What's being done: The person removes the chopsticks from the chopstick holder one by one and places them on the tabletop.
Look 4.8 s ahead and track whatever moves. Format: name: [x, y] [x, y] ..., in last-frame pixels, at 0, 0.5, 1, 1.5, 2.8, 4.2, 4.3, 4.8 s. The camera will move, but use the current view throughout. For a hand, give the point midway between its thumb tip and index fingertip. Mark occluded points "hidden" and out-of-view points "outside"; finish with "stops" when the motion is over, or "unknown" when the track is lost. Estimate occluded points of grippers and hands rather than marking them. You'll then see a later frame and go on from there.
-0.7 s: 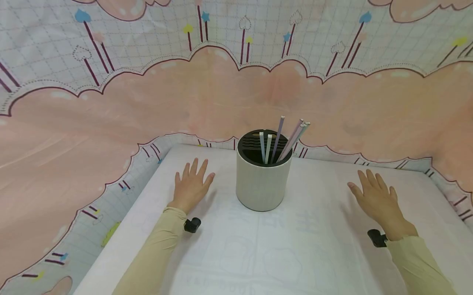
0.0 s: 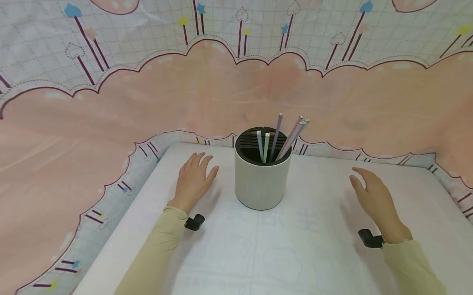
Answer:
blue chopstick: hidden hidden hidden [291, 137] [297, 137] [299, 166] [300, 171] [298, 187]
left hand: [210, 161] [239, 154] [248, 156] [254, 162] [253, 158] [250, 155] stops
right hand: [347, 171] [309, 155] [287, 146] [277, 153] [287, 148] [299, 161] [299, 166] [300, 177]

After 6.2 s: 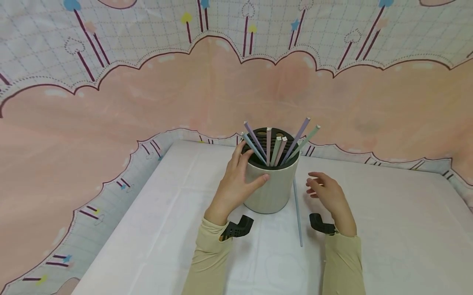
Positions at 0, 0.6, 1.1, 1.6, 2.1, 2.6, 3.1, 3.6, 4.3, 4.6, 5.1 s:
green chopstick: [303, 143] [303, 143] [297, 150] [293, 155] [318, 155] [361, 164] [333, 167] [306, 206] [304, 209] stops
right hand: [302, 176] [296, 154] [283, 158] [278, 163] [304, 155] [360, 157] [328, 157] [301, 177] [300, 185] [298, 177] [297, 158]

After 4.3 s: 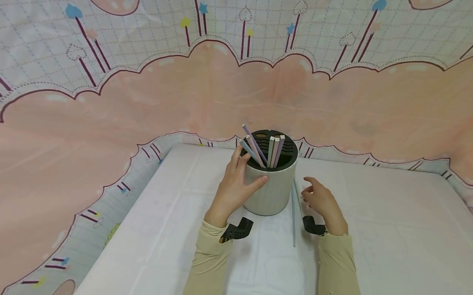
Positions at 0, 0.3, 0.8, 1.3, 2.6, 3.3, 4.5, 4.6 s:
purple chopstick: [279, 152] [279, 152] [279, 152] [279, 153] [304, 156] [364, 156] [308, 209] [311, 209]
right hand: [298, 185] [297, 177] [294, 158] [270, 162] [290, 159] [358, 152] [304, 189] [304, 188]

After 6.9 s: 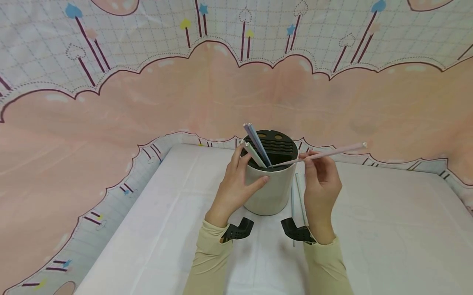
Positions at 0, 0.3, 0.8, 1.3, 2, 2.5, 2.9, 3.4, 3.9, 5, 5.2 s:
pink chopstick: [316, 156] [346, 156] [355, 159] [315, 197] [310, 214] stops
green chopstick: [256, 156] [256, 156] [256, 156] [256, 156] [256, 156] [256, 156] [256, 156] [256, 156] [259, 157] [317, 159] [333, 159]
right hand: [303, 155] [339, 153] [346, 156] [309, 185] [302, 200] [298, 183] [296, 163] [273, 160] [260, 169] [302, 158] [320, 155]

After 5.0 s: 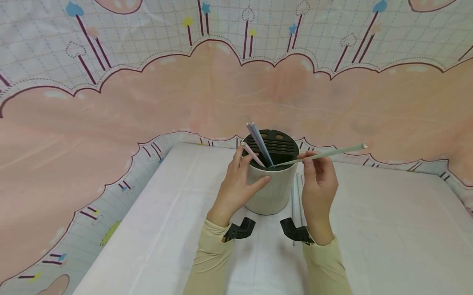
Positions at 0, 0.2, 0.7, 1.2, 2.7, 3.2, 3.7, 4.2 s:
green chopstick: [317, 157] [333, 157] [357, 159] [364, 161] [323, 208] [319, 213] stops
right hand: [302, 155] [320, 153] [349, 155] [356, 155] [314, 195] [311, 188] [307, 170] [293, 161]

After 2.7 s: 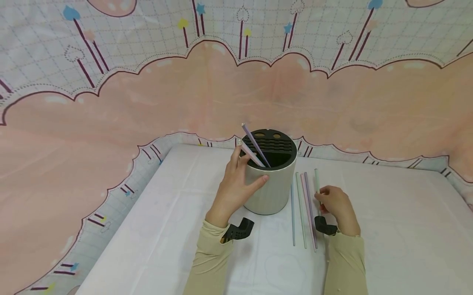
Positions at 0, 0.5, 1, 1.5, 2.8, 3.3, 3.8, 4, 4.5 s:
pink chopstick: [252, 155] [252, 155] [252, 155] [252, 155] [260, 154] [277, 154] [304, 153] [308, 153] [337, 156]
right hand: [312, 194] [309, 187] [305, 169] [289, 161] [257, 167] [268, 163] [290, 156] [294, 155] [330, 153]

